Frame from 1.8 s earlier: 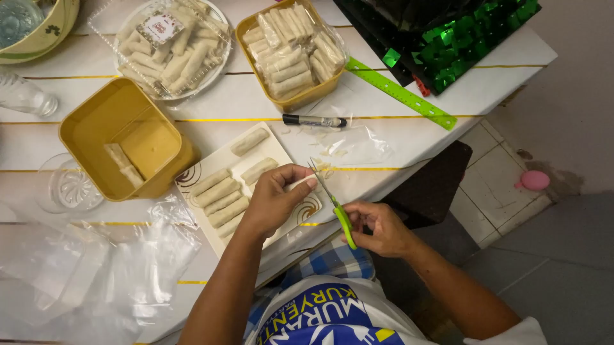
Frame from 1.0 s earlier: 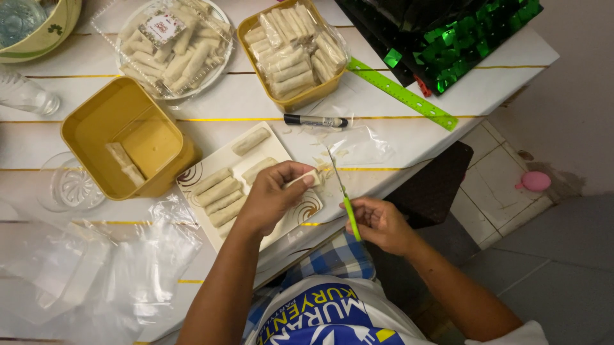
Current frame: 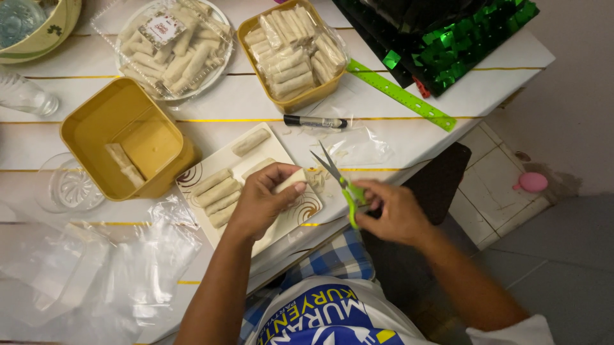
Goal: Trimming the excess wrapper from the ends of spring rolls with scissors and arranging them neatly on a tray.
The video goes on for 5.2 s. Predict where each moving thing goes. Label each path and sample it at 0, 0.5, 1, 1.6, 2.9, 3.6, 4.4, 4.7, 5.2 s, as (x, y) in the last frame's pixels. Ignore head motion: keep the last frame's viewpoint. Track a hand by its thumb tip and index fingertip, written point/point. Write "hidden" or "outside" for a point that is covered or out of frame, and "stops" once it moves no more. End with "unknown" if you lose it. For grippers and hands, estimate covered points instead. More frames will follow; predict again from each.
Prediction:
green-handled scissors: (344, 183) (340, 155) stops
pale spring roll: (289, 182) (271, 186) (266, 192) (257, 211) (257, 225) (255, 241) (232, 204) (211, 185) (200, 192)
left hand: (306, 186)/(303, 173) (285, 189)/(280, 178) (275, 194)/(273, 179) (270, 215)/(261, 196) (256, 235)/(248, 217) (254, 252)/(248, 239) (210, 242)/(193, 221) (173, 247)/(158, 231) (158, 251)/(145, 238)
right hand: (353, 220)/(356, 185) (366, 171)/(362, 154) (360, 168)/(358, 157) (266, 214)/(263, 196) (259, 231)/(256, 214) (258, 245)/(254, 228) (237, 210)/(232, 195) (214, 189)/(212, 175) (202, 194)/(199, 185)

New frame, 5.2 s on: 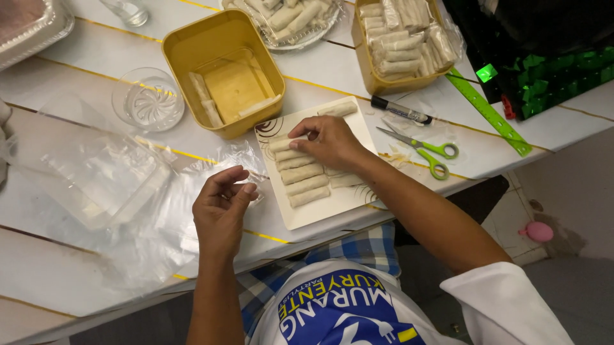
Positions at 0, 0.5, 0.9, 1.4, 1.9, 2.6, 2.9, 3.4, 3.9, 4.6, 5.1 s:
pale spring roll: (290, 144) (299, 135) (292, 140) (339, 123) (337, 131) stops
left hand: (252, 187)/(239, 170) (259, 163)/(251, 148) (254, 174)/(242, 159) (245, 187)/(234, 172) (249, 191)/(239, 177) (247, 192)/(240, 182) stops
right hand: (293, 146)/(291, 136) (305, 136)/(300, 126) (288, 143)/(285, 136) (337, 124)/(335, 121) (336, 133)/(331, 129) (372, 118)/(362, 112) (372, 122)/(361, 115) (364, 125)/(354, 118) (379, 131)/(369, 121) (373, 142)/(369, 134) (359, 143)/(354, 132)

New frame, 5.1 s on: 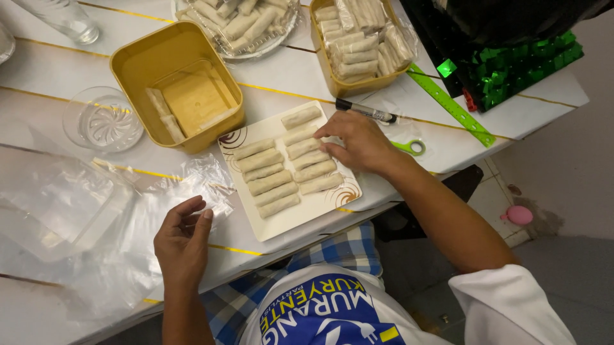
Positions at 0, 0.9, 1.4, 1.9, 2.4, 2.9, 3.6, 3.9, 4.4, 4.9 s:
pale spring roll: (304, 148) (304, 148) (304, 148) (304, 148) (304, 148) (304, 147) (306, 147) (306, 155) (304, 190) (303, 196)
left hand: (207, 211)/(200, 200) (207, 213)/(199, 202) (207, 212)/(200, 202) (206, 214)/(199, 203) (206, 214)/(199, 203) (207, 214)/(200, 204) (213, 215)/(206, 204) (263, 211)/(256, 191) (317, 199)/(306, 184) (311, 201)/(298, 192)
right hand: (321, 147)/(316, 136) (337, 136)/(330, 119) (331, 137)/(324, 128) (315, 146)/(311, 139) (314, 150)/(311, 142) (311, 148)/(309, 140) (314, 150)/(317, 142) (318, 167)/(318, 154) (314, 197)/(307, 184) (310, 200)/(307, 183)

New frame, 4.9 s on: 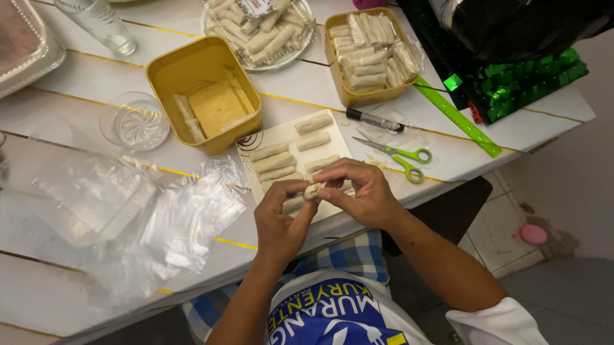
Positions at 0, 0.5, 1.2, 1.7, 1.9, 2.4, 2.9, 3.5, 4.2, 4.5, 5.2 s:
green-handled scissors: (392, 151) (392, 151) (396, 152) (396, 153) (403, 154) (409, 192) (400, 204) (397, 203) (397, 207) (395, 208) (399, 202)
pale spring roll: (313, 192) (315, 193) (329, 190) (325, 187) (328, 186) (354, 170) (375, 168) (383, 169) (385, 172) (385, 171) (377, 167)
left hand: (320, 197)/(308, 188) (325, 200)/(315, 184) (334, 194)/(330, 180) (333, 194)/(327, 176) (337, 192)/(332, 173) (363, 176)/(362, 162) (383, 174)/(381, 159) (392, 177)/(391, 160) (394, 179)/(394, 164) (392, 178)/(394, 165) (383, 168)/(385, 160)
right hand: (319, 194)/(317, 179) (357, 181)/(357, 166) (423, 172)/(422, 155) (420, 175)/(419, 154) (427, 176)/(423, 155) (416, 225)/(411, 195) (411, 238)/(405, 208) (405, 242)/(401, 211) (405, 240)/(400, 216) (402, 239)/(398, 218) (408, 235)/(405, 213)

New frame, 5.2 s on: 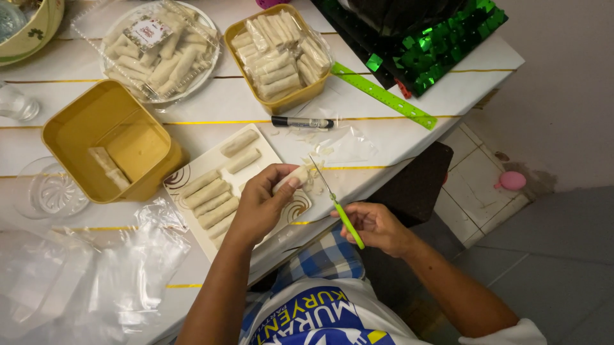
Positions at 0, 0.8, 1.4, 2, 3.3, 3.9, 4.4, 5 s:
right hand: (346, 238)/(341, 215) (340, 245)/(332, 217) (338, 243)/(328, 219) (337, 241)/(327, 217) (338, 239)/(331, 216) (342, 234)/(335, 206) stops

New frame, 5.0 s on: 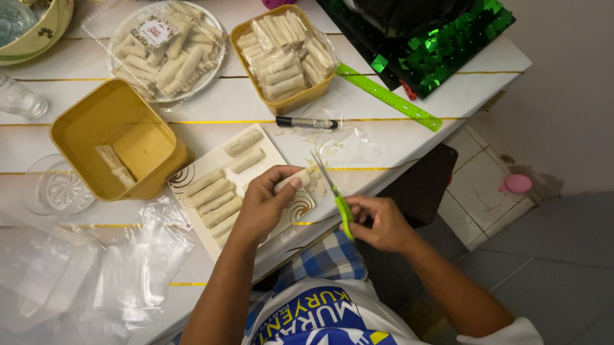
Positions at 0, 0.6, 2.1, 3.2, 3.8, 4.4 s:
green-handled scissors: (338, 196) (337, 161) (324, 161) stops
pale spring roll: (293, 181) (281, 179) (261, 208) (276, 205) stops
left hand: (297, 181)/(302, 172) (280, 177)/(284, 173) (253, 202)/(253, 197) (282, 211)/(271, 193) (281, 209)/(279, 196) (281, 210)/(279, 200)
right hand: (345, 230)/(340, 204) (360, 179)/(360, 165) (271, 213)/(264, 199) (288, 203)/(285, 185) (310, 202)/(306, 180) (292, 206)/(290, 189)

